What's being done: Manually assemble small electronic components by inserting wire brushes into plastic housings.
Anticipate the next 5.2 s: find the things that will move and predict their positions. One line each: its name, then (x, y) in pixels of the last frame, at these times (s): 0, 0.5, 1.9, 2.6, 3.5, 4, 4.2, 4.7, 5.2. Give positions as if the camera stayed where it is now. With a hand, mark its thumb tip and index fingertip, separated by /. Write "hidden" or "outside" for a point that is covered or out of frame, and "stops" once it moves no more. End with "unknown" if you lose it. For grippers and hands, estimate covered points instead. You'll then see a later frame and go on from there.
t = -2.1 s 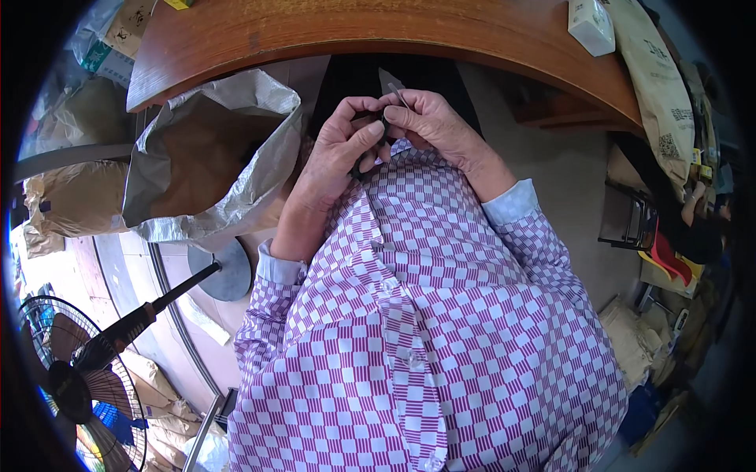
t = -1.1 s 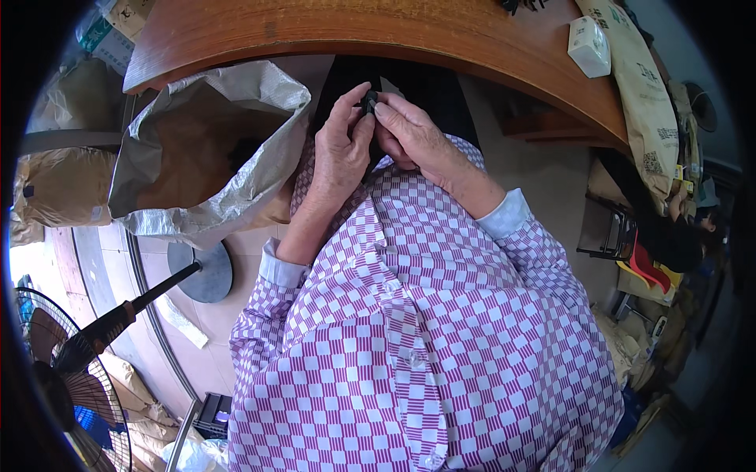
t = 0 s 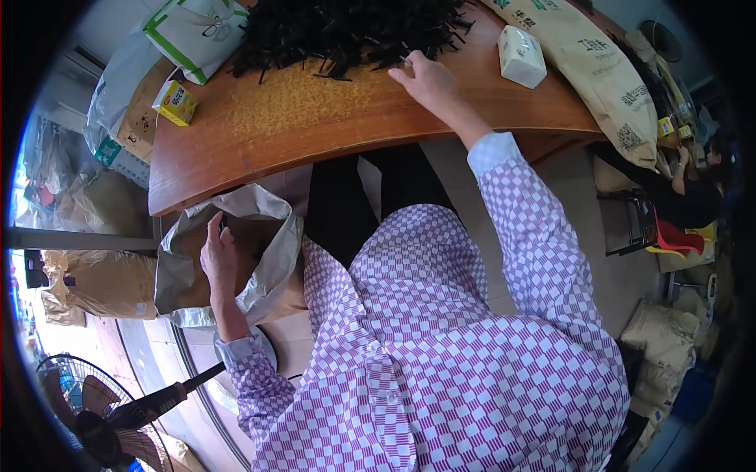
thin flat metal tool: (408, 63) (401, 44) (344, 207) (359, 187) (349, 192) (348, 193) (336, 194) (353, 117) (371, 53)
black plastic housing: hidden hidden (337, 209) (325, 205) (341, 196) (346, 192) (335, 193) (236, 230) hidden
left hand: (225, 232)/(221, 215) (236, 218)/(218, 199) (351, 215)/(341, 201) (315, 202)/(317, 180) (345, 208)/(344, 182) (346, 204)/(345, 178) (334, 203)/(332, 177) (243, 229)/(229, 211) (278, 194)/(271, 178)
right hand: (388, 74)/(408, 69) (393, 54)/(401, 66) (348, 209)/(346, 213) (349, 200)/(343, 198) (360, 189)/(346, 197) (355, 191)/(341, 195) (339, 193)/(328, 197) (351, 79)/(363, 67) (361, 63)/(370, 72)

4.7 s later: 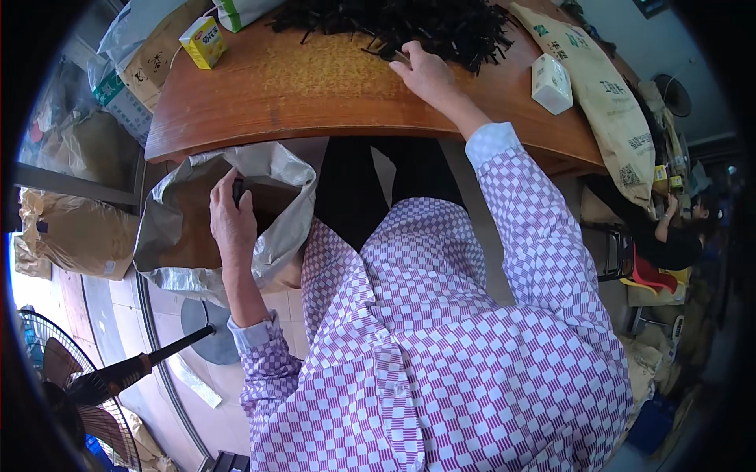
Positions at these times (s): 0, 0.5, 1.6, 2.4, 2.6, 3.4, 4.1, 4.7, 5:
thin flat metal tool: (391, 100) (421, 43) (365, 172) (362, 175) (372, 171) (383, 159) (359, 168) (368, 198) (364, 196)
black plastic housing: hidden hidden (356, 172) (362, 173) (368, 172) (358, 176) (349, 180) (356, 201) (341, 180)
left hand: (246, 190)/(235, 169) (299, 159)/(294, 141) (359, 183)/(357, 159) (354, 184)/(353, 164) (361, 188)/(358, 166) (349, 176)/(349, 162) (360, 195)/(355, 170) (365, 210)/(358, 196) (347, 188)/(337, 169)
right hand: (391, 63)/(404, 55) (408, 51)/(414, 62) (375, 171)/(358, 163) (363, 174)/(352, 165) (369, 173)/(356, 171) (371, 168)/(369, 171) (361, 180)/(362, 189) (369, 202)/(371, 211) (352, 180)/(348, 186)

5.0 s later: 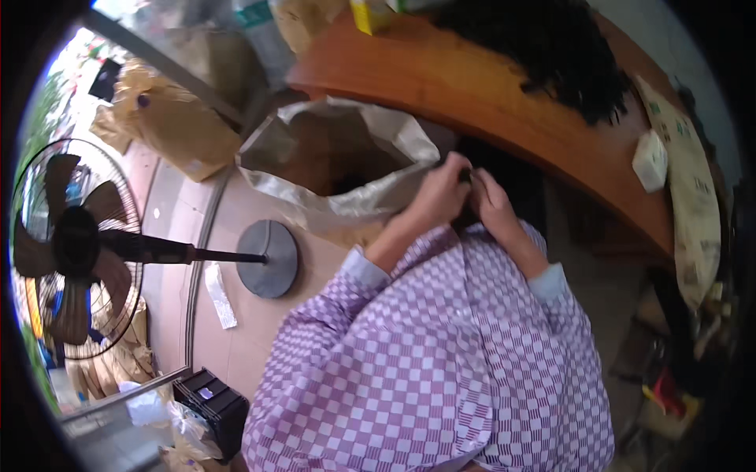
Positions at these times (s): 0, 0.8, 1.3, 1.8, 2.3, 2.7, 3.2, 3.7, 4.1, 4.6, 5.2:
thin flat metal tool: (478, 199) (474, 188) (529, 144) (570, 110) (555, 122) (546, 119) (521, 121) (527, 121) (536, 117) (540, 113) (546, 118)
black plastic housing: (465, 176) (466, 185) (409, 154) hidden hidden hidden hidden hidden hidden hidden hidden
black plastic housing: (528, 86) (528, 86) (528, 86) (544, 97) (542, 110) (536, 119) (517, 111) (526, 113) (529, 100) (530, 113) (537, 119)
left hand: (467, 185)/(466, 165) (473, 196)/(473, 180) (418, 161)/(416, 145) (499, 134)/(502, 95) (534, 135)/(538, 101) (524, 136)/(533, 107) (518, 132)/(514, 112) (521, 132)/(519, 113) (524, 104)/(522, 95) (521, 114)/(530, 108) (529, 137)/(535, 114)
right hand: (475, 180)/(469, 184) (476, 191)/(473, 198) (499, 147)/(500, 145) (559, 112)/(566, 123) (547, 120)/(548, 140) (540, 120)/(537, 139) (529, 122)/(521, 130) (528, 126)/(527, 131) (545, 117)/(534, 119) (540, 117)/(523, 119) (541, 123)/(530, 124)

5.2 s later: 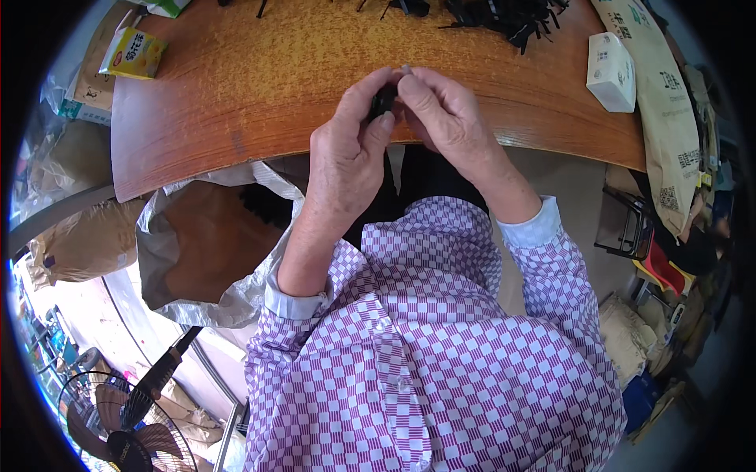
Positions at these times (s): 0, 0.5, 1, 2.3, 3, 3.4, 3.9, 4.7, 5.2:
thin flat metal tool: (406, 71) (407, 89) hidden hidden (406, 109) (392, 100) (391, 81) (410, 83) (402, 103)
black plastic housing: (383, 101) (410, 83) (337, 117) hidden hidden hidden hidden hidden hidden
black plastic housing: hidden hidden hidden (363, 101) (389, 105) (378, 104) (319, 104) (384, 115) (395, 101)
left hand: (386, 115)/(385, 71) (399, 104)/(400, 66) (325, 136)/(319, 100) (376, 106)/(368, 83) (405, 120)/(394, 95) (385, 113)/(377, 88) (313, 101)/(315, 69) (388, 129)/(395, 90) (389, 117)/(388, 81)
right hand: (396, 92)/(384, 87) (420, 88)/(390, 77) (393, 75)/(375, 68) (414, 113)/(409, 109) (417, 116)/(407, 121) (393, 110)/(388, 113) (372, 94)/(361, 88) (399, 98)/(383, 98) (414, 107)/(386, 104)

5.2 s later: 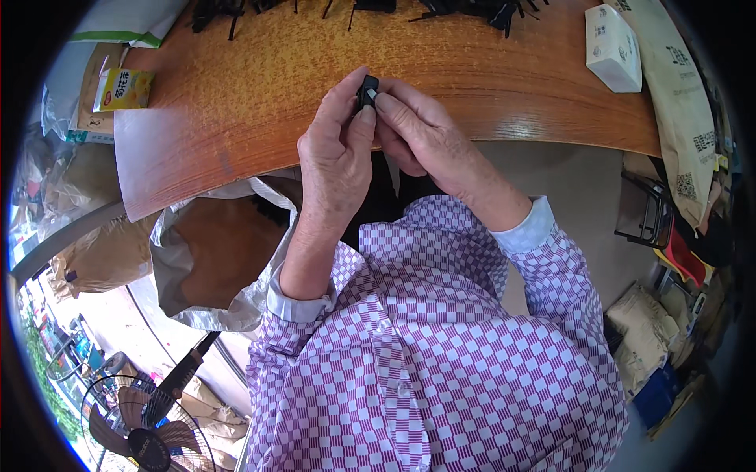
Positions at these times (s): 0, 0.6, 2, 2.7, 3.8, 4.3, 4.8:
thin flat metal tool: (372, 94) hidden (363, 120) (349, 103) (355, 85) (358, 106) hidden
black plastic housing: (367, 93) (255, 174) hidden hidden hidden hidden hidden
black plastic housing: (374, 5) (374, 5) (353, 117) (339, 104) (356, 114) (360, 100) (319, 140)
left hand: (364, 110)/(358, 74) (263, 184)/(253, 154) (368, 137)/(342, 102) (351, 113)/(330, 89) (354, 135)/(349, 96) (356, 122)/(348, 83) (317, 154)/(317, 120)
right hand: (382, 97)/(358, 97) (343, 83)/(337, 67) (374, 124)/(369, 128) (359, 113)/(350, 113) (350, 102)/(338, 99) (367, 107)/(343, 113) (343, 137)/(322, 125)

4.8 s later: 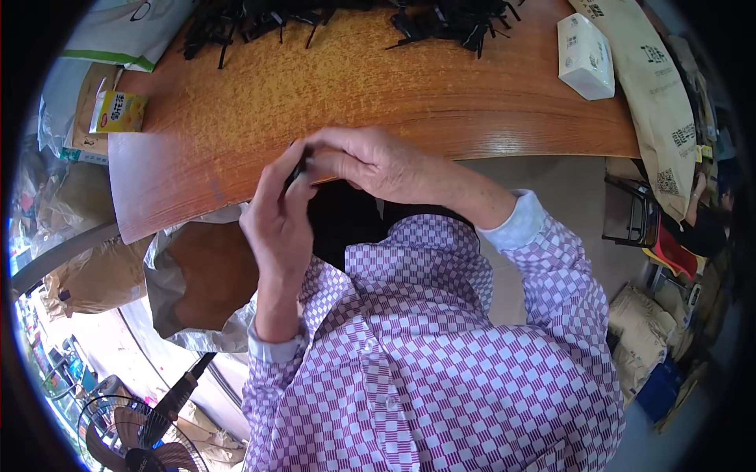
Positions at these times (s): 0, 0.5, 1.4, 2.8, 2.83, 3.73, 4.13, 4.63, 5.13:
thin flat metal tool: hidden hidden (338, 99) (334, 124) (334, 125) (331, 112) (359, 125) (344, 146) hidden
black plastic housing: (408, 26) (395, 20) (280, 144) (310, 138) (310, 139) (268, 178) (318, 167) (318, 153) (214, 249)
left hand: (297, 179)/(295, 147) (216, 263)/(209, 246) (337, 142)/(313, 104) (331, 136)/(329, 105) (331, 137)/(328, 106) (296, 161)/(300, 117) (353, 166)/(344, 126) (348, 158)/(332, 132) (233, 243)/(222, 235)
right hand: (318, 161)/(300, 151) (412, 39)/(409, 31) (323, 127)/(320, 121) (340, 125)/(322, 120) (338, 127)/(321, 123) (322, 132)/(319, 133) (344, 150)/(343, 150) (349, 152)/(349, 159) (400, 66)/(410, 50)

